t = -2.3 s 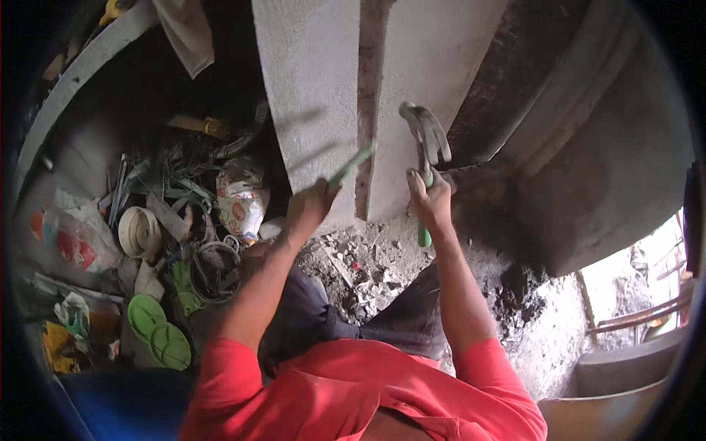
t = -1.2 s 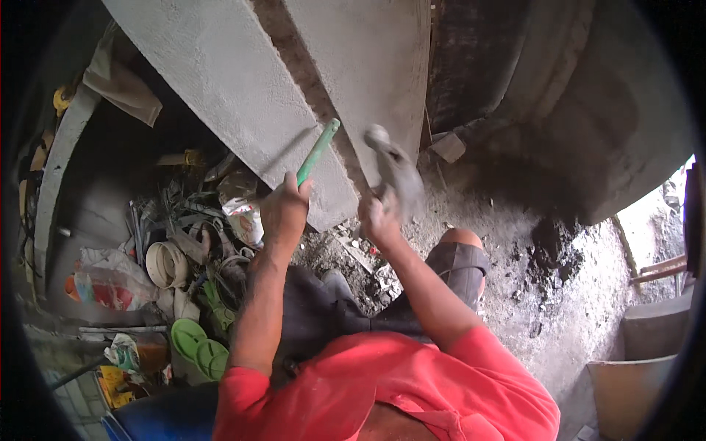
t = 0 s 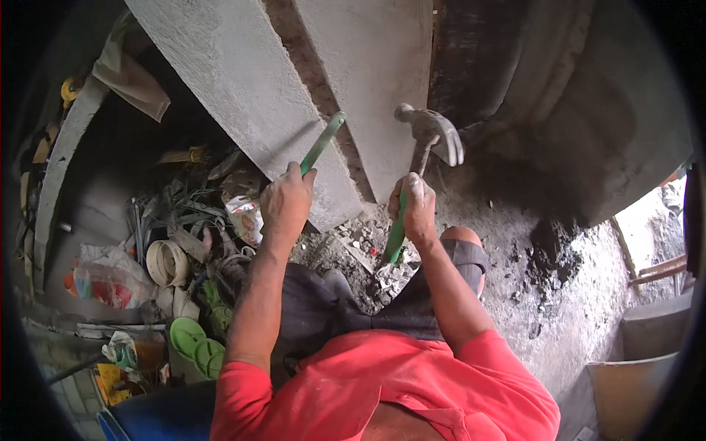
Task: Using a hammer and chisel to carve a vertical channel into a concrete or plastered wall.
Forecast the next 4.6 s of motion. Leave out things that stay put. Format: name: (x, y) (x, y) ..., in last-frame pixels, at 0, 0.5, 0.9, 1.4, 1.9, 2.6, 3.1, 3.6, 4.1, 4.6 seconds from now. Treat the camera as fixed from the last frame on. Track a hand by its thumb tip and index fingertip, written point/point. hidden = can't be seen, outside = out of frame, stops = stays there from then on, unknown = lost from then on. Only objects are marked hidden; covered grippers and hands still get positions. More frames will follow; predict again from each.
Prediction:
claw hammer with green handle: (416, 176) (394, 172) (404, 176) (401, 183) (402, 184) (424, 169) (410, 172) (419, 184) (386, 169) (393, 181)
green-handled nail chisel: (319, 147) (319, 147) (323, 149) (326, 146) (324, 159) (333, 149) (343, 156) (331, 154) (335, 156) (311, 146)
left hand: (312, 168)/(295, 175) (313, 171)/(297, 176) (317, 168)/(303, 173) (319, 164)/(307, 169) (318, 180)/(302, 183) (326, 170)/(314, 174) (340, 177)/(326, 180) (325, 174)/(312, 176) (328, 174)/(315, 172) (316, 162)/(319, 180)
right hand: (413, 173)/(398, 191) (383, 166)/(380, 182) (391, 192)/(398, 192) (380, 185)/(387, 177) (392, 184)/(393, 197) (401, 189)/(409, 180) (384, 185)/(391, 169) (404, 203)/(395, 195) (376, 184)/(381, 174) (378, 187)/(388, 189)

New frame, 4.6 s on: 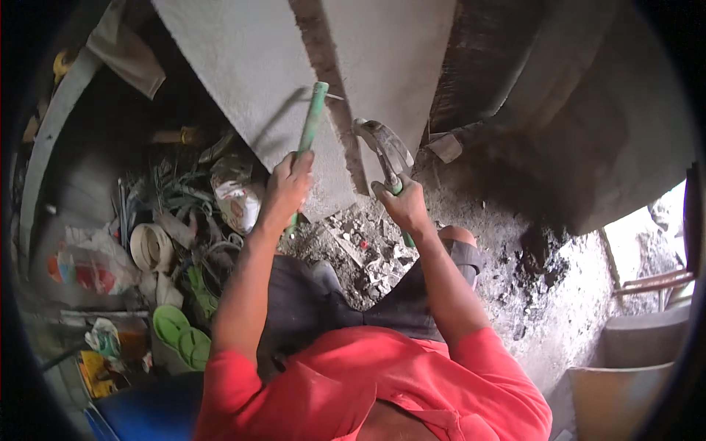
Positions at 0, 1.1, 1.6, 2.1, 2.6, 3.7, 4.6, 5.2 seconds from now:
claw hammer with green handle: (392, 176) (419, 163) (412, 169) (437, 170) (427, 180) (431, 174) (371, 173) (373, 187)
green-handled nail chisel: (308, 135) (325, 133) (316, 140) (318, 141) (321, 142) (318, 150) (313, 147) (309, 165)
left hand: (313, 152)/(314, 171) (314, 155)/(297, 156) (305, 156)/(291, 158) (307, 161)/(290, 160) (304, 163)/(288, 160) (311, 172)/(294, 175) (305, 165)/(287, 163) (304, 183)/(291, 184)
right hand: (376, 182)/(386, 184) (388, 163)/(384, 170) (398, 171)/(405, 178) (429, 181)/(409, 187) (390, 188)/(385, 191) (425, 176)/(418, 191) (362, 175)/(361, 188) (360, 196)/(368, 200)

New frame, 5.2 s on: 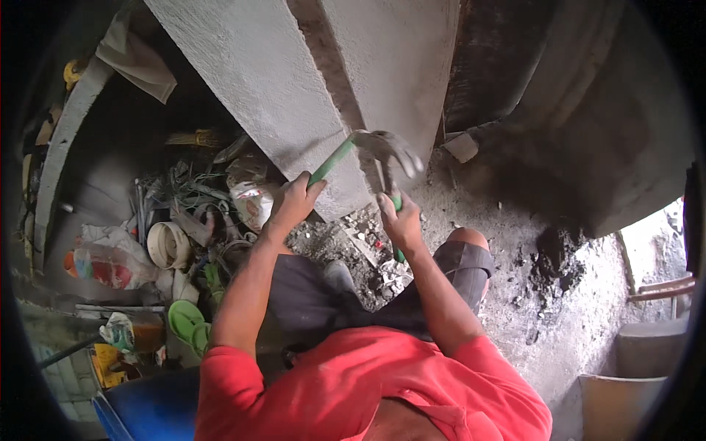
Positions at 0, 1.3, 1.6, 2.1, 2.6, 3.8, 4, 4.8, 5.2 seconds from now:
claw hammer with green handle: (390, 187) (408, 72) (399, 99) (395, 103) (379, 83) (454, 185) (437, 211) (390, 204) (393, 202)
green-handled nail chisel: (328, 164) (344, 124) (334, 120) (339, 123) (340, 121) (335, 141) (329, 141) (333, 147) (333, 149)
left hand: (323, 181)/(310, 182) (338, 149)/(325, 157) (329, 140)/(324, 153) (333, 145)/(323, 153) (335, 142)/(324, 151) (325, 159)/(312, 158) (315, 160)/(301, 159) stops
right hand: (377, 196)/(385, 200) (396, 90)/(420, 92) (391, 118)/(410, 117) (388, 123)/(410, 121) (372, 116)/(399, 103) (435, 208)/(436, 199) (413, 213)/(417, 202) (390, 199)/(395, 191) (393, 199)/(398, 191)

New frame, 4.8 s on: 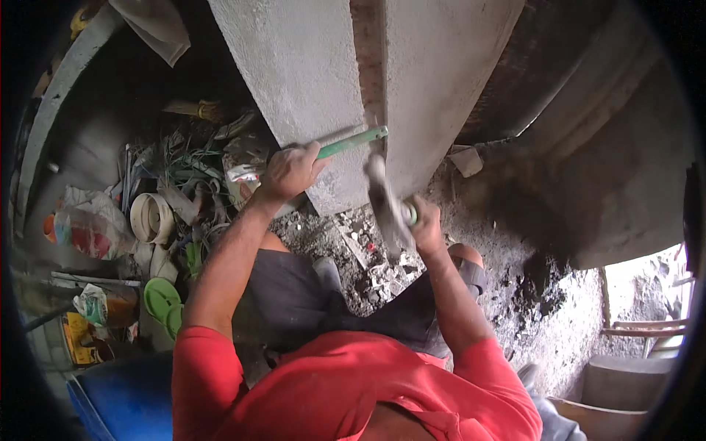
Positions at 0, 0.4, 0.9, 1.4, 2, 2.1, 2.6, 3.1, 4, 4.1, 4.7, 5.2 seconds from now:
claw hammer with green handle: (397, 212) (401, 211) (435, 178) (468, 142) (432, 122) (457, 109) (454, 121) (457, 231) (418, 173) (443, 168) (460, 152) (456, 155)
green-handled nail chisel: (346, 143) (346, 145) (339, 154) (356, 126) (353, 126) (359, 123) (360, 121) (381, 210) (356, 135) (350, 131) (336, 138) (340, 142)
left hand: (325, 160)/(312, 154) (328, 159)/(315, 152) (340, 159)/(346, 179) (345, 148)/(332, 157) (343, 149)/(329, 152) (351, 150)/(336, 148) (352, 142)/(338, 149) (372, 223)/(362, 220) (336, 145)/(322, 136) (330, 147)/(317, 140) (317, 154)/(306, 149) (328, 159)/(314, 161)
right hand: (398, 207)/(405, 199) (402, 208)/(408, 201) (421, 186)/(429, 181) (448, 159)/(455, 156) (415, 130)/(432, 121) (427, 122)/(447, 105) (422, 134)/(440, 125) (446, 228)/(443, 236) (410, 170)/(419, 178) (429, 166)/(432, 175) (441, 153)/(445, 158) (439, 151)/(444, 161)

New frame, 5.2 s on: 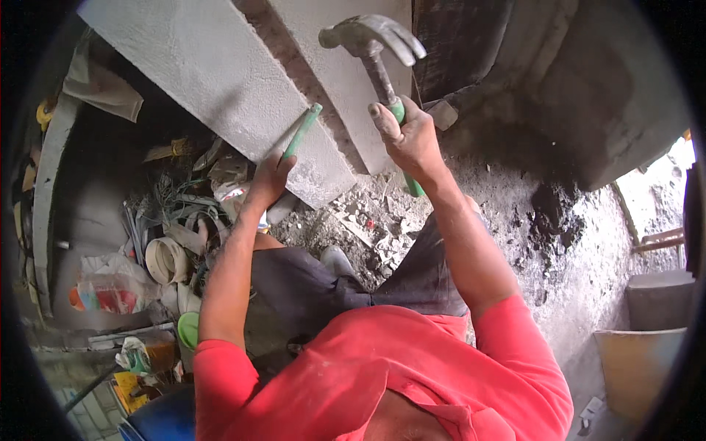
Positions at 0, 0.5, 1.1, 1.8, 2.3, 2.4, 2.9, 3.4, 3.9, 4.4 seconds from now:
claw hammer with green handle: (392, 105) (413, 137) (379, 120) (371, 127) (425, 204) (423, 206) (403, 216) (393, 234) (421, 240) (417, 166)
green-handled nail chisel: (299, 135) (315, 133) (317, 124) (310, 129) (284, 181) (275, 198) (296, 191) (300, 189) (285, 156) (300, 132)
left hand: (291, 153)/(283, 159) (306, 152)/(292, 152) (309, 148)/(297, 150) (303, 151)/(294, 152) (278, 195)/(269, 196) (266, 212)/(259, 209) (291, 203)/(284, 205) (292, 204)/(283, 202) (279, 173)/(272, 181) (294, 149)/(281, 155)
right hand: (370, 106)/(386, 115) (399, 145)/(405, 151) (356, 126)/(372, 119) (362, 132)/(376, 133) (413, 193)/(415, 200) (418, 184)/(413, 189) (396, 200)/(398, 203) (382, 217)/(381, 221) (411, 233)/(409, 241) (418, 172)/(413, 188)

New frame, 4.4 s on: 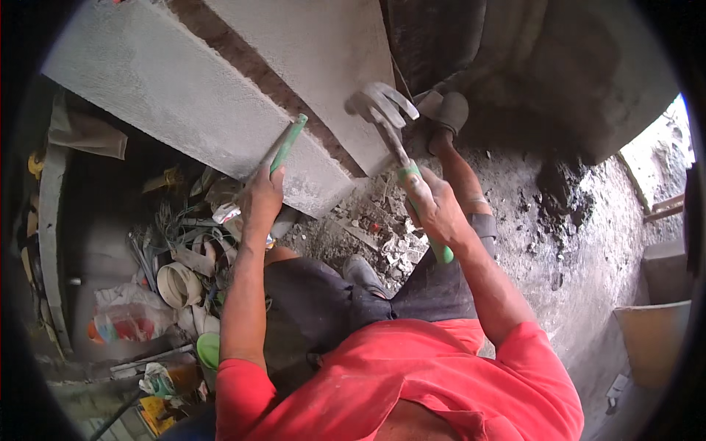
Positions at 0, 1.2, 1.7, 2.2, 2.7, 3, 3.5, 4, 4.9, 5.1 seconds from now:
claw hammer with green handle: (406, 168) (351, 143) (353, 146) (402, 162) (370, 115) (358, 129) (352, 133) (362, 138) (428, 151) (407, 154)
green-handled nail chisel: (286, 147) (292, 150) (293, 150) (296, 119) (292, 144) (302, 141) (298, 145) (297, 151) (257, 101) (291, 142)
left hand: (281, 166)/(270, 172) (287, 167)/(278, 173) (290, 164)/(283, 169) (299, 144)/(292, 157) (291, 163)/(283, 172) (301, 163)/(292, 173) (298, 162)/(290, 171) (300, 166)/(292, 174) (284, 146)/(272, 158) (285, 162)/(275, 174)
right hand: (407, 175)/(406, 191) (350, 151)/(366, 152) (352, 153)/(367, 151) (400, 161)/(401, 183) (368, 132)/(377, 134) (360, 144)/(375, 141) (352, 146)/(371, 145) (359, 150)/(374, 149) (420, 164)/(415, 176) (400, 165)/(405, 176)

